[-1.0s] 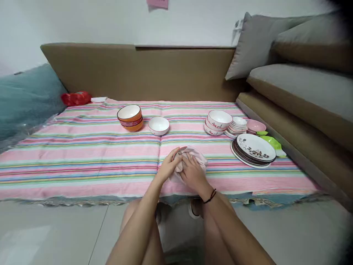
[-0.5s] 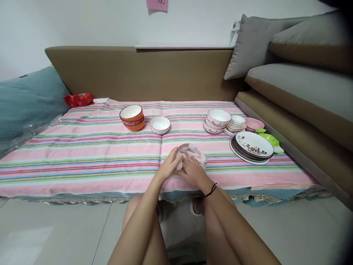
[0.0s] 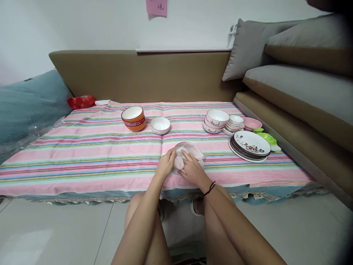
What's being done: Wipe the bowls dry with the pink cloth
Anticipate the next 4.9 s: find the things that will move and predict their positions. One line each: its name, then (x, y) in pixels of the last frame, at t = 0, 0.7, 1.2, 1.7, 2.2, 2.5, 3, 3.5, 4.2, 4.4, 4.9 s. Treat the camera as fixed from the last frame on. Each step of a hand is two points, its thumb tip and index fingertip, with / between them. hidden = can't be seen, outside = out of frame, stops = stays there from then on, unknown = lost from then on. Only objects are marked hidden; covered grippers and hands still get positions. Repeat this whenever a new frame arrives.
pink cloth: (191, 155) (193, 155) (186, 157) (189, 159) (186, 162) (185, 157) (181, 158) (186, 154) stops
left hand: (175, 151)/(178, 149) (167, 149)/(168, 152) (168, 151)/(170, 149) (179, 153)/(180, 150) (175, 149)/(178, 152) (168, 144)/(170, 153) (163, 143)/(162, 140) (187, 169)/(172, 142) (182, 169)/(167, 140) (184, 166)/(174, 138) (184, 170)/(169, 138)
right hand: (178, 171)/(176, 159) (180, 171)/(177, 157) (181, 173)/(177, 164) (181, 164)/(177, 156) (192, 147)/(188, 144) (192, 132)/(192, 132) (196, 139)/(196, 138) (200, 152)/(199, 151) (187, 152)/(192, 136) (188, 166)/(196, 137) (185, 170)/(196, 139)

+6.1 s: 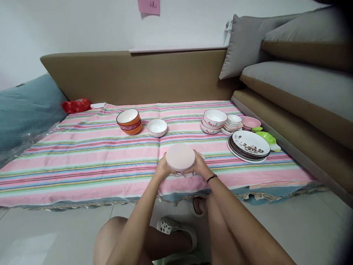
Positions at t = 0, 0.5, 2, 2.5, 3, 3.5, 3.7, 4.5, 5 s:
pink cloth: (180, 158) (180, 159) (186, 160) (187, 163) (190, 163) (188, 163) (188, 165) (192, 164) (194, 163)
left hand: (178, 170)/(172, 153) (176, 177)/(164, 150) (172, 158)/(175, 153) (174, 161)/(175, 155) stops
right hand: (182, 171)/(186, 150) (183, 174)/(193, 144) (178, 175)/(186, 169) (185, 182)/(185, 166) (183, 181)/(177, 177) (181, 181)/(175, 178) (188, 178)/(187, 168) (191, 174)/(187, 170) (185, 179)/(182, 174)

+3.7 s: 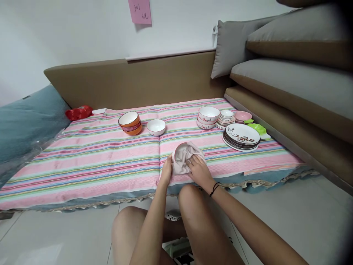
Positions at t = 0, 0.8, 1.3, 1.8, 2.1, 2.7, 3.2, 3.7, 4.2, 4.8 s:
pink cloth: (186, 158) (190, 157) (192, 156) (192, 158) (192, 159) (193, 157) (192, 160) (193, 161) (196, 157) (192, 164)
right hand: (187, 170)/(185, 161) (189, 166)/(185, 163) (184, 170)/(182, 166) (184, 172)/(180, 172) (191, 169)/(185, 165) (191, 169)/(185, 164) (182, 173)/(178, 163) (189, 172)/(184, 167) (189, 169)/(186, 160) (191, 166)/(186, 168)

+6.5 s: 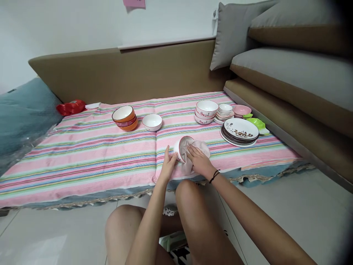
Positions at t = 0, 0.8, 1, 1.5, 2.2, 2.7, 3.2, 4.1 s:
pink cloth: (195, 155) (191, 155) (189, 157) (190, 157) (190, 156) (191, 158) (191, 156) (184, 212)
left hand: (177, 152)/(169, 146) (177, 150)/(171, 146) (174, 151)/(170, 146) (177, 154)/(170, 147) (178, 152)/(172, 144) (177, 149)/(174, 144) (168, 145)/(178, 152) (163, 174)/(162, 194)
right hand: (191, 161)/(185, 153) (183, 162)/(181, 163) (186, 163)/(180, 160) (186, 164)/(179, 163) (187, 165)/(179, 157) (189, 166)/(183, 165) (191, 165)/(195, 164) (204, 206)/(178, 207)

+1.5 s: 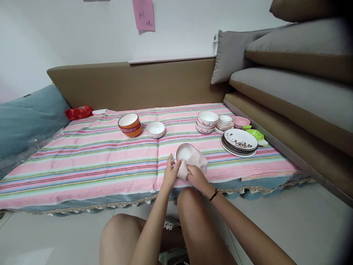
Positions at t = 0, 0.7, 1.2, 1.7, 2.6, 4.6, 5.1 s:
pink cloth: (192, 165) (192, 164) (193, 165) (193, 164) (187, 215) hidden hidden
white bowl with red base: (186, 155) (186, 156) (187, 155) (184, 160) hidden (195, 209) (200, 214)
left hand: (180, 161)/(173, 154) (181, 159)/(175, 151) (180, 156)/(176, 151) (171, 151)/(180, 159) (167, 178)/(166, 198) (171, 211)/(177, 188) (186, 220)/(186, 196)
right hand: (188, 172)/(180, 171) (189, 172)/(181, 164) (191, 173)/(185, 173) (193, 172)/(197, 172) (206, 210)/(182, 210) unknown

